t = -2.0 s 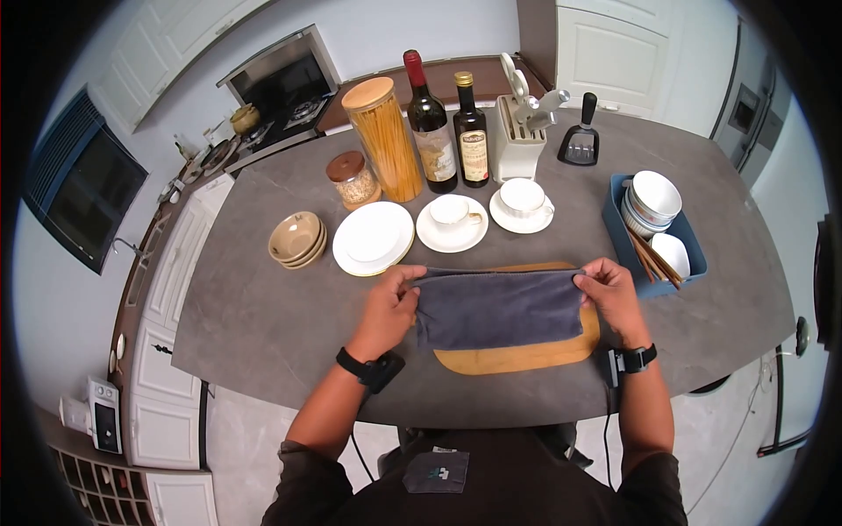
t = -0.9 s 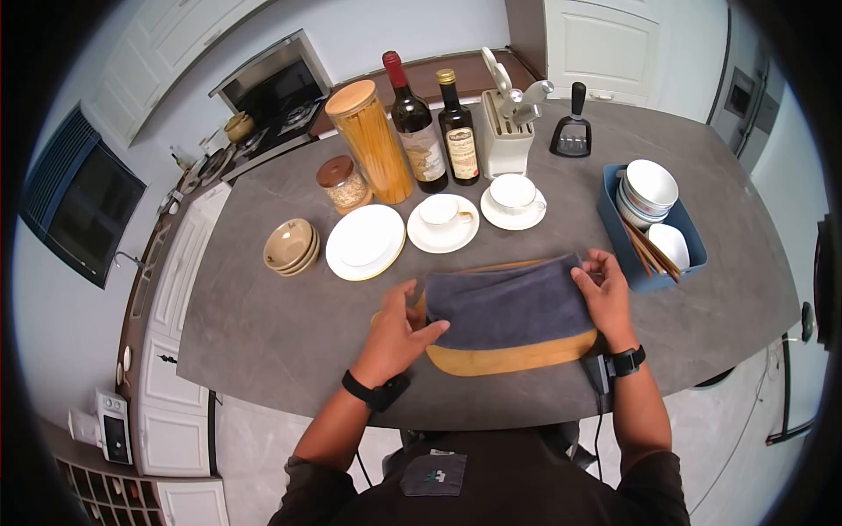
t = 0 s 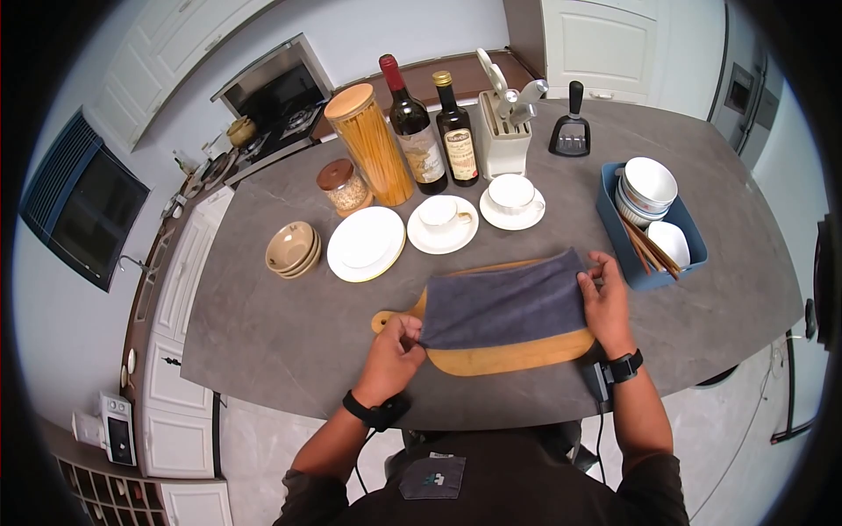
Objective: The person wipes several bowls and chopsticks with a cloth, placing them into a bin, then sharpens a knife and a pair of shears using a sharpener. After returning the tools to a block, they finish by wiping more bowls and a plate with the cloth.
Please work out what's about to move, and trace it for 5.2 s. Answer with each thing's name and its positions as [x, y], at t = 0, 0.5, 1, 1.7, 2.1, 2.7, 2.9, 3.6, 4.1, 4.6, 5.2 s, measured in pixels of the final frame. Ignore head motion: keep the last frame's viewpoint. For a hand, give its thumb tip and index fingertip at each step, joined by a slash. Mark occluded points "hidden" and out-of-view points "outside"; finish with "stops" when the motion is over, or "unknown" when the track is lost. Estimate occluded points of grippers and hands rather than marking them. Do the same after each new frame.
dark grey-blue cloth: [504, 304] [508, 306] [515, 302] [523, 302] [492, 310] [477, 308] [481, 298] [476, 299] [498, 312] [499, 320] [499, 320]
left hand: [420, 345]/[418, 329] [434, 329]/[434, 310] [469, 320]/[469, 294] [448, 343]/[447, 322] [445, 352]/[442, 324] [435, 345]/[428, 327] [440, 349]/[435, 337] [446, 337]/[445, 315] [474, 333]/[470, 308] [466, 306]/[461, 301] [463, 299]/[461, 294]
right hand: [583, 276]/[594, 254] [579, 281]/[588, 260] [580, 283]/[587, 262] [596, 270]/[602, 257] [507, 277]/[509, 253] [477, 350]/[478, 315] [474, 355]/[468, 334] [466, 338]/[466, 322] [511, 290]/[515, 276] [589, 100]/[598, 87] [566, 94]/[579, 86]

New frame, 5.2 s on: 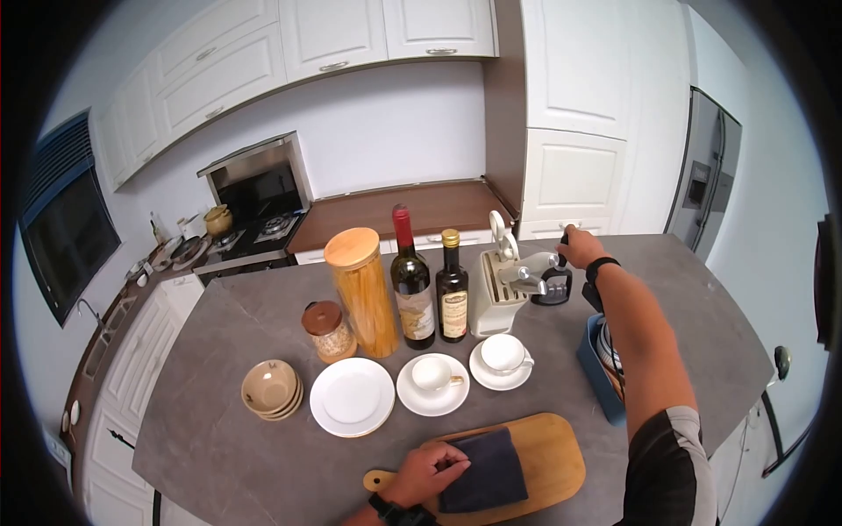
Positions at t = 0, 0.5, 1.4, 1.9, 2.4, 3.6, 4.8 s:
black knife sharpener with handle: [556, 274] [623, 279] [473, 463] [476, 448] [477, 451] [495, 443] [493, 441]
steel kitchen knife: [526, 285] [526, 285] [526, 285] [526, 285] [526, 285] [519, 286] [617, 482]
left hand: [467, 465]/[463, 459] [462, 464]/[459, 462] [472, 487]/[463, 454] [469, 476]/[465, 458] [481, 478]/[475, 453] [489, 481]/[483, 461] [478, 476]/[463, 466]
right hand: [558, 249]/[569, 239] [643, 227]/[654, 216] [465, 476]/[479, 451] [509, 474]/[522, 439] [518, 471]/[521, 439] [518, 296]/[533, 283] [658, 513]/[666, 487]

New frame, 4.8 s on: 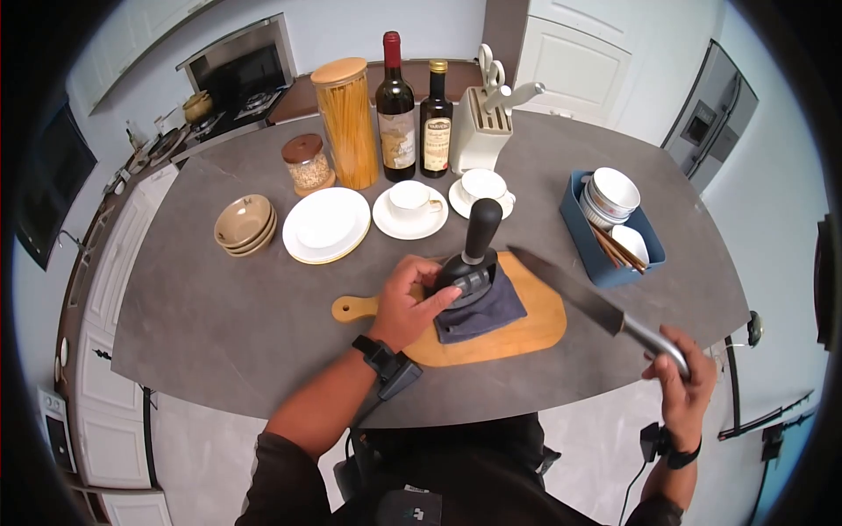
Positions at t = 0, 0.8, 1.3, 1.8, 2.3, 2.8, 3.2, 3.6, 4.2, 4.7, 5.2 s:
black knife sharpener with handle: [471, 263] [472, 262] [474, 259] [474, 263] [474, 254] [478, 241] [474, 239] stops
steel kitchen knife: [608, 316] [536, 332] [523, 301] [527, 319] [534, 324] [476, 286] [528, 325] [434, 264] [540, 329] [503, 309] [526, 322]
left hand: [454, 292]/[439, 279] [460, 298]/[438, 286] [482, 281]/[458, 229] [494, 271]/[491, 234] [496, 220]/[502, 253] [500, 221]/[503, 254] [496, 222]/[497, 249] [500, 227]/[499, 250] [500, 224]/[493, 250] [492, 219]/[492, 250] [483, 234]/[484, 261]
right hand: [658, 358]/[663, 333] [567, 372]/[568, 341] [559, 351]/[550, 315] [567, 357]/[555, 324] [578, 366]/[568, 329] [515, 329]/[502, 295] [556, 363]/[543, 326] [493, 320]/[482, 287] [567, 363]/[552, 327] [525, 336]/[512, 303] [540, 343]/[523, 311]

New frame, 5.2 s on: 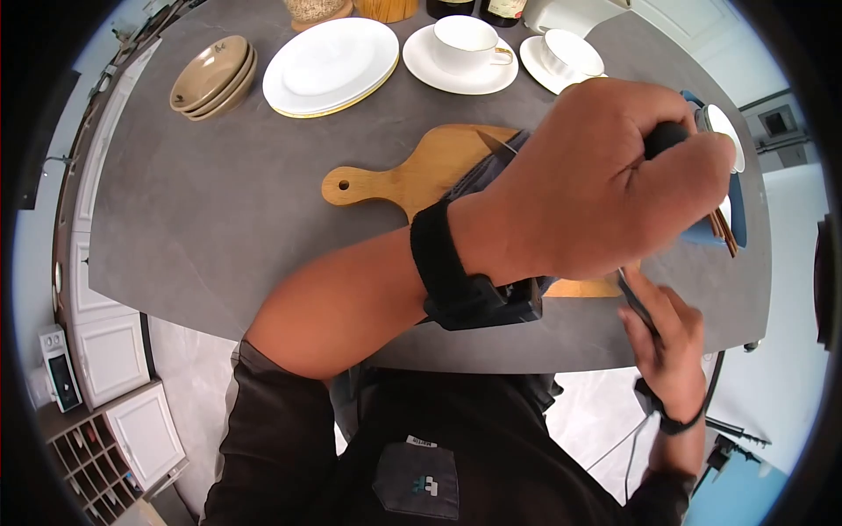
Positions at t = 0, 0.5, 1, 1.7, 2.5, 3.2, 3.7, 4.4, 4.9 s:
black knife sharpener with handle: [660, 142] [655, 129] [653, 127] [659, 136] [652, 130] [650, 124] [656, 130] [651, 126] [650, 123]
steel kitchen knife: [618, 274] [626, 281] [560, 202] [618, 269] [632, 292] [612, 272] [547, 185] [622, 282] [555, 206]
left hand: [722, 166]/[656, 195] [725, 136]/[662, 186] [714, 142]/[667, 187] [727, 151]/[668, 187] [709, 154]/[640, 192] [693, 130]/[627, 175] [707, 158]/[637, 190] [709, 148]/[640, 184] [707, 130]/[673, 187]
right hand: [627, 312]/[629, 264] [643, 338]/[648, 293] [590, 260]/[589, 209] [635, 323]/[636, 274] [649, 347]/[655, 300] [619, 310]/[621, 264] [588, 265]/[586, 219] [641, 337]/[645, 291] [588, 265]/[589, 215]

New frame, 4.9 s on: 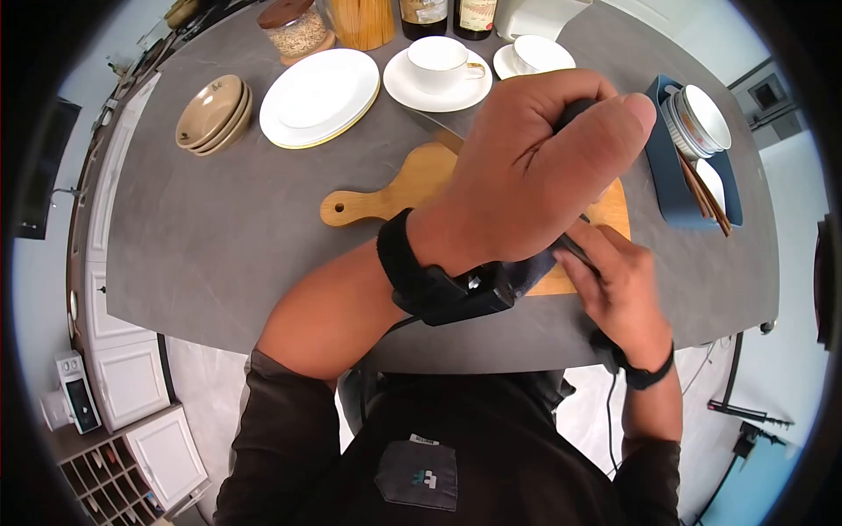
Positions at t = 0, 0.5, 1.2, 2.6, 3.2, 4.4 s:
black knife sharpener with handle: [574, 116] [576, 117] [561, 117] [579, 118] [573, 113] [609, 232]
steel kitchen knife: [526, 208] [581, 259] [597, 271] [618, 276] [626, 283] [569, 207]
left hand: [628, 107]/[612, 171] [637, 126]/[588, 178] [616, 116]/[584, 172] [634, 108]/[614, 169] [622, 99]/[611, 159] [623, 83]/[621, 154]
right hand: [565, 260]/[557, 212] [604, 301]/[596, 254] [622, 324]/[618, 278] [661, 345]/[658, 290] [671, 357]/[674, 302] [594, 274]/[581, 216]

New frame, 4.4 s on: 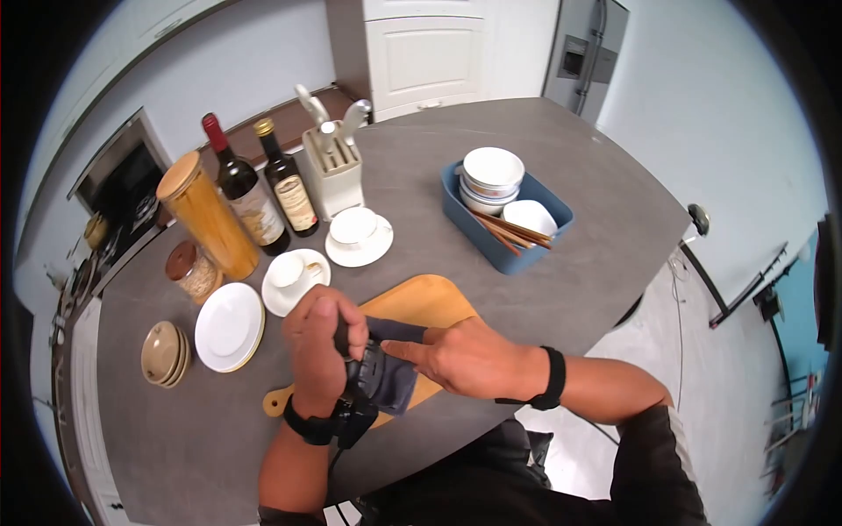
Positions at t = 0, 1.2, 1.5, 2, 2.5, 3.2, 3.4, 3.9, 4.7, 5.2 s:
black knife sharpener with handle: [358, 362] [317, 318] [319, 318] [314, 319] [318, 316] [350, 361] [346, 366] [348, 353] [340, 359] [347, 362]
steel kitchen knife: [379, 343] [412, 354] [418, 357] [367, 346] [434, 360] [393, 349] [434, 362] [371, 350] [365, 347] [365, 346]
right hand: [424, 368]/[387, 344] [467, 376]/[435, 350] [473, 377]/[439, 351] [417, 370]/[392, 347] [496, 379]/[461, 353] [444, 376]/[413, 349] [500, 385]/[468, 360] [401, 367]/[373, 340] [399, 374]/[368, 338] [403, 376]/[375, 340]

